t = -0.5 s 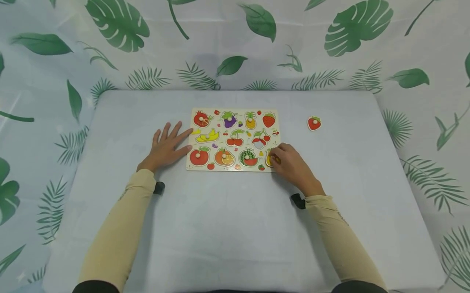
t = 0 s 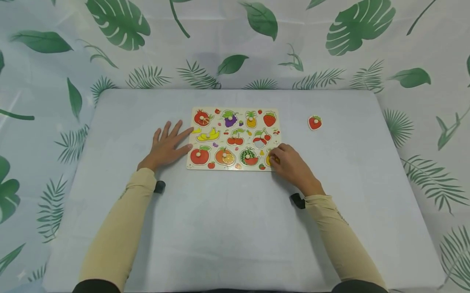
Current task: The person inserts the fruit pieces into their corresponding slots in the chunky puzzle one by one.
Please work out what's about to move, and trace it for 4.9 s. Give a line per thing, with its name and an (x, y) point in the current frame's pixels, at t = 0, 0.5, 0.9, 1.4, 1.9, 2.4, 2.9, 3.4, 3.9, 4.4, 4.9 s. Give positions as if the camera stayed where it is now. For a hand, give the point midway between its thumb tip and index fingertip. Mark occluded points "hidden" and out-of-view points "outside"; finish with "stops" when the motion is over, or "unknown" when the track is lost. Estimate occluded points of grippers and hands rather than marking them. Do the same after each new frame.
red strawberry puzzle piece: (315, 123) (315, 123) (315, 123) (315, 123) (315, 123) (315, 123) (314, 123) (314, 123) (299, 116) (280, 115) (269, 119)
right hand: (278, 159) (278, 159) (292, 149) (309, 137) (322, 123) (324, 121) (322, 122) (322, 121) (307, 115) (289, 115) (276, 117)

